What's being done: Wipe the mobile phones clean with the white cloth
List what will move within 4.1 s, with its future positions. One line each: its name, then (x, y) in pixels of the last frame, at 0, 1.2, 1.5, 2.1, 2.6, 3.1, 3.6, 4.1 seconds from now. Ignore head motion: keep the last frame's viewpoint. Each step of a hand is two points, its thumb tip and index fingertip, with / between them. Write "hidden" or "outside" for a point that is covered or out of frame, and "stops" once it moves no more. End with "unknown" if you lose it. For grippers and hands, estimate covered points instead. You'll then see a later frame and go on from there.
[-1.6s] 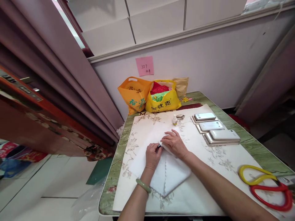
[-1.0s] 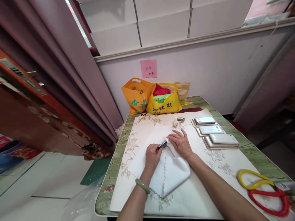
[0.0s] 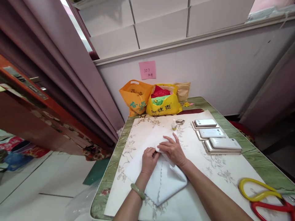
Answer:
small black mobile phone: (156, 152) (162, 147) stops
right hand: (162, 148)/(157, 147) (175, 139)/(172, 137) (175, 141)/(170, 139) (174, 141)/(170, 138) (174, 141)/(170, 138) (172, 143)/(171, 135) (178, 144)/(173, 135) (175, 146)/(172, 137)

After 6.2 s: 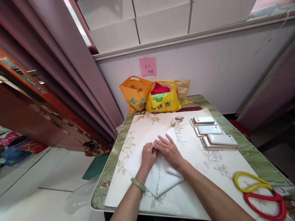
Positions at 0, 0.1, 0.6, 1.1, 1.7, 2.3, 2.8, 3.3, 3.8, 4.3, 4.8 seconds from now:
small black mobile phone: (155, 149) (157, 146) (160, 142) (159, 142) (158, 144) (156, 145) (160, 142) (156, 142) (160, 143) stops
left hand: (156, 148)/(157, 149) (157, 148)/(157, 148) (156, 145)/(156, 145) (159, 148)/(153, 141) (160, 149)/(155, 144) stops
right hand: (161, 147)/(154, 144) (163, 145)/(156, 141) (169, 140)/(163, 136) (171, 139)/(169, 136) (166, 145)/(159, 140) (163, 149)/(155, 144) (172, 138)/(171, 137) (160, 149)/(155, 146) (168, 141)/(164, 139) stops

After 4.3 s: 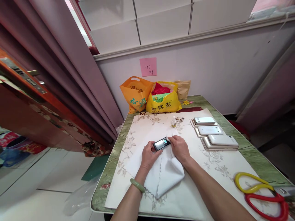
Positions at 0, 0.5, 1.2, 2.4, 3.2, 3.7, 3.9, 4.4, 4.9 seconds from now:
right hand: (170, 141)/(166, 140) (171, 141)/(167, 139) (160, 149)/(156, 148) (161, 146)/(154, 143) (169, 144)/(164, 142) (170, 142)/(165, 139) (164, 147)/(160, 144) (163, 148)/(158, 146) (165, 149)/(162, 149)

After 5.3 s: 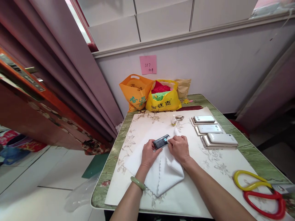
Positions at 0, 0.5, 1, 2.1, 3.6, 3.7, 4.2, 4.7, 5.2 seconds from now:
right hand: (170, 143)/(168, 144) (169, 144)/(167, 144) (167, 145)/(163, 143) (162, 145)/(158, 143) (169, 140)/(165, 138) (167, 142)/(163, 140) (166, 141)/(162, 139) (167, 142)/(162, 140) (167, 143)/(164, 143)

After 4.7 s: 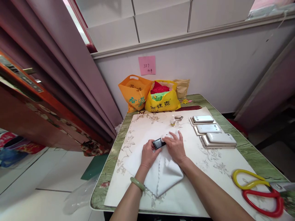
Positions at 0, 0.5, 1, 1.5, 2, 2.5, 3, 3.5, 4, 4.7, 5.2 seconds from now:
right hand: (167, 142)/(162, 140) (166, 144)/(164, 143) (166, 144)/(164, 145) (163, 147)/(161, 147) (163, 145)/(160, 145) (162, 143)/(158, 141) (165, 142)/(160, 141) (166, 144)/(163, 143) (168, 142)/(164, 140) (165, 144)/(161, 143) (170, 138)/(170, 138)

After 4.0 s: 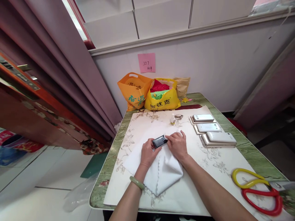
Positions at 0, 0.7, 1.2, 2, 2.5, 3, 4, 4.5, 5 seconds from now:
left hand: (160, 148)/(156, 142) (159, 148)/(156, 142) (160, 147)/(155, 141) (159, 145)/(155, 143) (160, 145)/(156, 143) (159, 145)/(158, 147) stops
right hand: (167, 140)/(164, 139) (165, 143)/(160, 142) (170, 137)/(170, 137) (163, 147)/(156, 143) (167, 144)/(160, 141) (168, 140)/(162, 137) (164, 141)/(160, 138) (165, 141)/(160, 138) (162, 143)/(157, 141)

